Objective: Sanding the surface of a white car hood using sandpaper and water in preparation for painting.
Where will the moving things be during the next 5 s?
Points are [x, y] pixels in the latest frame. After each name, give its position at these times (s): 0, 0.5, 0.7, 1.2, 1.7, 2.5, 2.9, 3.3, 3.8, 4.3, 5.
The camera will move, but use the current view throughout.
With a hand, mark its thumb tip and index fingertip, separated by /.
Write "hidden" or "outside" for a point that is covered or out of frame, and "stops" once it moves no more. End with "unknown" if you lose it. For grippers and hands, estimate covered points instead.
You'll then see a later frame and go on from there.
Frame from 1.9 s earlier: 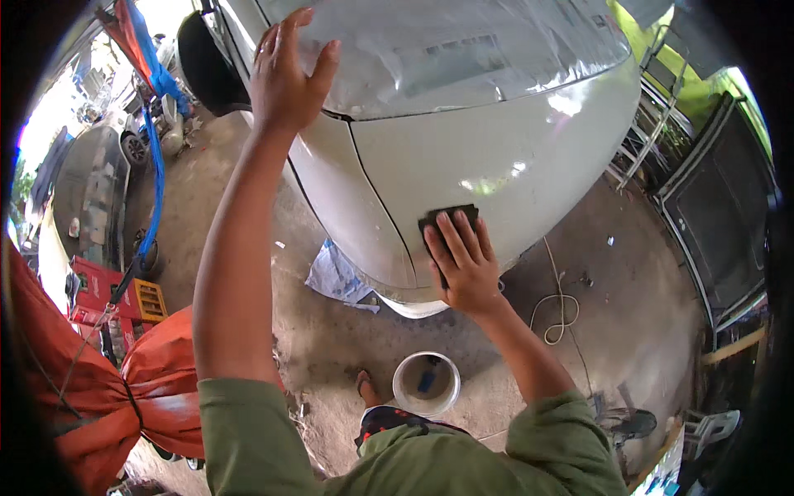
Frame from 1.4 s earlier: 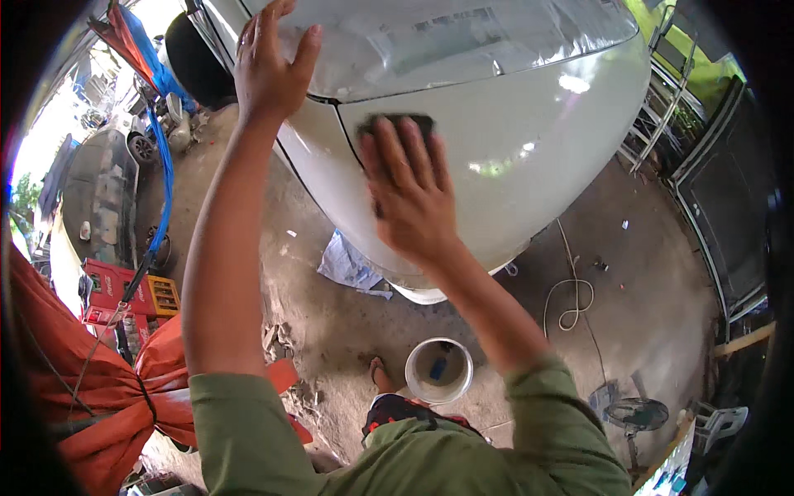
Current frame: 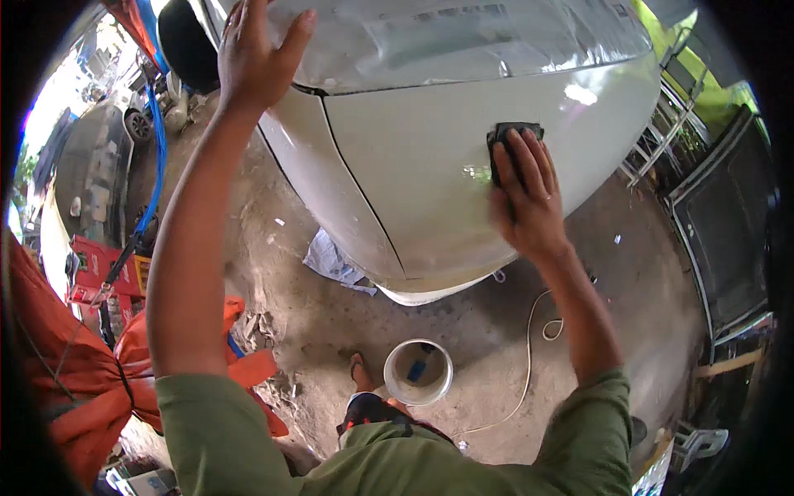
black sandpaper sheet: [516, 151] [460, 112] [508, 116] [499, 112] [443, 120] [514, 294] [492, 334] [514, 352] [424, 397] [427, 419] [515, 328]
left hand: [299, 17]/outside [305, 15]/outside [294, 19]/outside [305, 7]/outside [296, 6]/outside [392, 198]/[376, 153] [473, 347]/[467, 343] [492, 360]/[486, 366] [400, 420]/[400, 419] [416, 438]/[417, 436] [439, 398]/[443, 400]
right hand: [481, 179]/[478, 136] [437, 146]/[447, 98] [471, 146]/[478, 103] [461, 137]/[478, 94] [409, 156]/[420, 102] [522, 299]/[520, 290] [513, 336]/[505, 336] [530, 350]/[505, 347] [452, 379]/[452, 382] [433, 393]/[431, 395] [529, 327]/[519, 318]

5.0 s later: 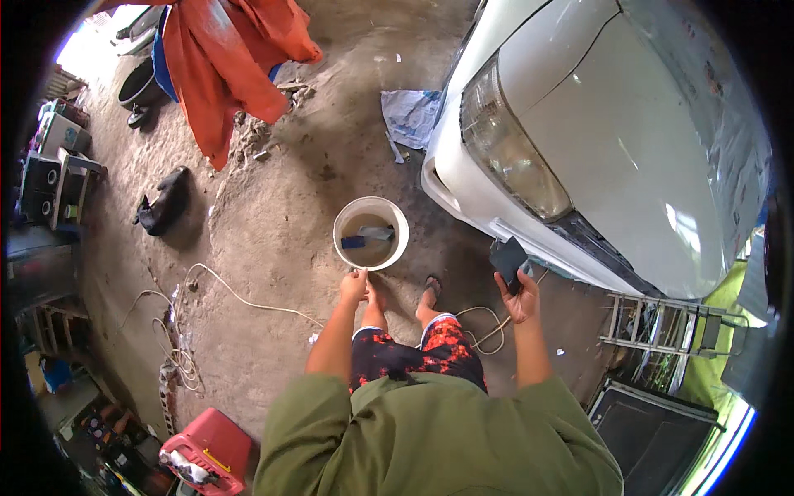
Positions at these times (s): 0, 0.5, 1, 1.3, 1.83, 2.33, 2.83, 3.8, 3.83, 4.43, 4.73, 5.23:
black sandpaper sheet: [509, 262] [465, 275] [471, 265] [617, 213] [658, 149] [688, 207] [648, 122] [623, 124] [633, 147] [620, 133] [647, 183] [628, 195]
left hand: [367, 268]/[364, 275] [368, 236]/[374, 239] [356, 228]/[359, 228] [418, 160]/[427, 169] [679, 107]/[662, 92] [367, 268]/[359, 259] [461, 232]/[450, 213] [375, 332]/[369, 318] [368, 346]/[361, 333] [361, 373]/[355, 364] [367, 382]/[361, 373] [368, 375]/[361, 364]
right hand: [521, 271]/[517, 260] [467, 278]/[470, 264] [474, 268]/[469, 261] [597, 242]/[605, 221] [646, 175]/[653, 147] [659, 202]/[674, 175] [626, 140]/[639, 108] [615, 160]/[619, 126] [620, 173]/[625, 141] [596, 150]/[597, 117] [611, 180]/[617, 152] [605, 201]/[606, 175]

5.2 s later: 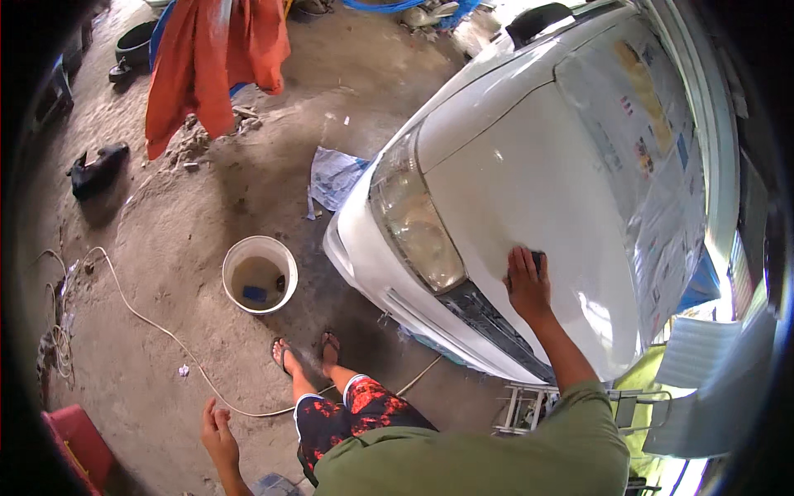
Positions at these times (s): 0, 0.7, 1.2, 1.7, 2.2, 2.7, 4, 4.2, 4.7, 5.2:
black sandpaper sheet: [527, 265] [461, 209] [479, 189] [505, 179] [464, 198] [444, 192] [601, 270] [591, 233] [540, 163] [593, 244]
left hand: [217, 409]/[212, 396] [251, 397]/[243, 380] [257, 421]/[250, 411] [294, 452]/[289, 448] [321, 464]/[324, 464] [274, 432]/[271, 428] [571, 140]/[582, 121] [539, 143]/[559, 128] [549, 124]/[560, 98] [553, 122]/[563, 100]
right hand: [500, 271]/[504, 245] [453, 233]/[448, 205] [462, 208]/[462, 173] [481, 203]/[477, 170] [461, 227]/[453, 195] [447, 224]/[437, 195] [589, 261]/[609, 256] [579, 228]/[604, 225] [524, 172]/[548, 156] [571, 229]/[596, 219]

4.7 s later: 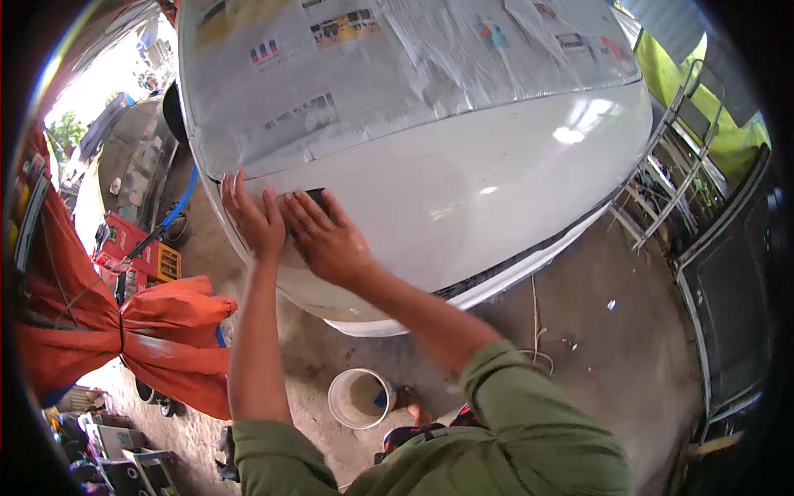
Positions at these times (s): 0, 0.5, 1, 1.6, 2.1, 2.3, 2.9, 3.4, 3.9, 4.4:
black sandpaper sheet: [310, 213] [432, 167] [440, 173] [355, 259] [261, 228] [291, 216] [295, 230] [376, 194] [447, 168] [394, 160]
left hand: [273, 186]/[245, 169] [267, 191]/[245, 172] [266, 184]/[249, 165] [334, 273]/[344, 234] [277, 228]/[264, 202] [302, 235]/[299, 195] [330, 231]/[316, 190] [407, 209]/[407, 167] [449, 201]/[465, 160] [397, 190]/[404, 145]
right hand: [313, 237]/[304, 201] [400, 192]/[402, 149] [396, 186]/[406, 146] [364, 225]/[349, 246] [489, 148]/[501, 127] [498, 155]/[512, 127] [492, 160]/[506, 130] [518, 179]/[537, 147] [516, 177]/[534, 145] [526, 177]/[542, 146]

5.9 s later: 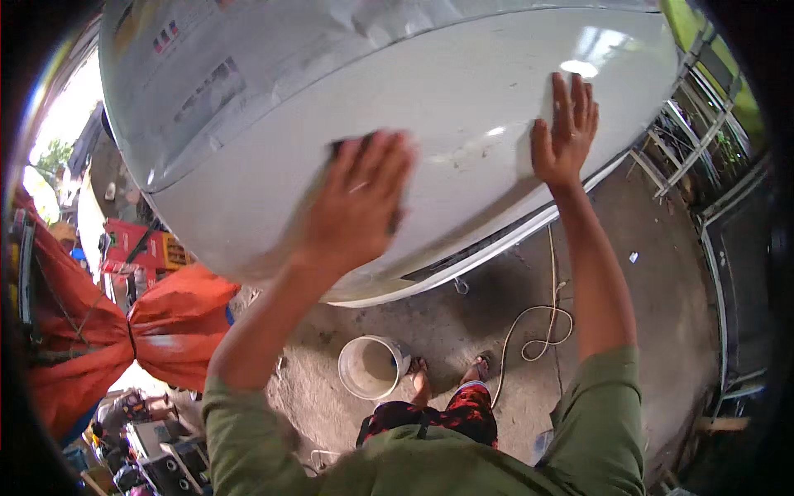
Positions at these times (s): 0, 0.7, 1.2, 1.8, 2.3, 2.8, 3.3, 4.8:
black sandpaper sheet: [367, 174] [454, 213] [518, 307] [496, 373] [465, 397] [318, 287] [392, 155] [511, 106]
left hand: [398, 206]/[399, 154] [435, 238]/[437, 196] [493, 302]/[490, 290] [485, 366]/[482, 351] [436, 382]/[439, 366] [353, 281]/[335, 237] [412, 201]/[431, 151] [508, 154]/[528, 110]
right hand: [532, 116]/[549, 74] [556, 149]/[536, 135] [557, 300]/[553, 307] [531, 360]/[531, 355] [503, 382]/[502, 377] [536, 339]/[535, 327] [593, 371]/[590, 370] [593, 378]/[583, 376]

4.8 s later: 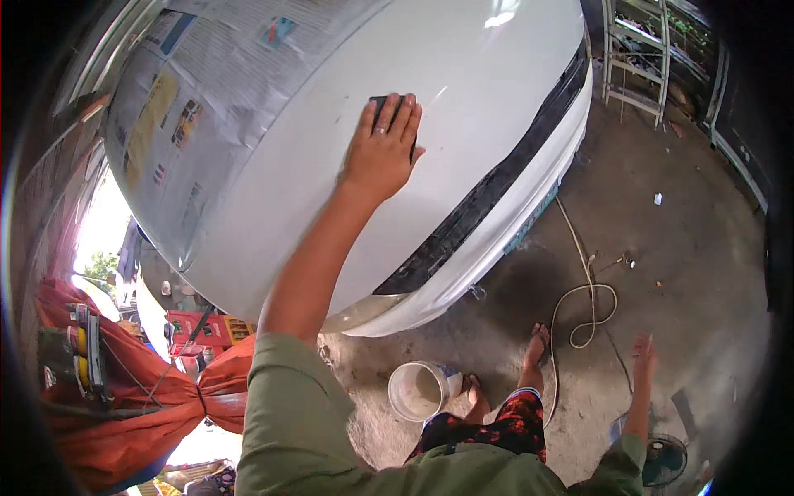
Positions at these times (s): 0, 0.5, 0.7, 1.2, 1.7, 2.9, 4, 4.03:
black sandpaper sheet: [392, 124] [372, 144] [311, 227] [326, 181] [339, 130] [295, 148] [425, 234] [417, 229]
left hand: [413, 160]/[408, 118] [388, 186]/[382, 145] [350, 235]/[342, 199] [350, 205]/[342, 166] [358, 166]/[351, 123] [327, 162]/[307, 127] [399, 211]/[409, 209] [392, 210]/[401, 206]
right hand: [649, 354]/[639, 355] [663, 352]/[663, 344] [677, 389]/[676, 385] [681, 261]/[662, 263] [662, 189]/[643, 194] [700, 239]/[678, 230] [424, 220]/[409, 193] [420, 221]/[401, 190]

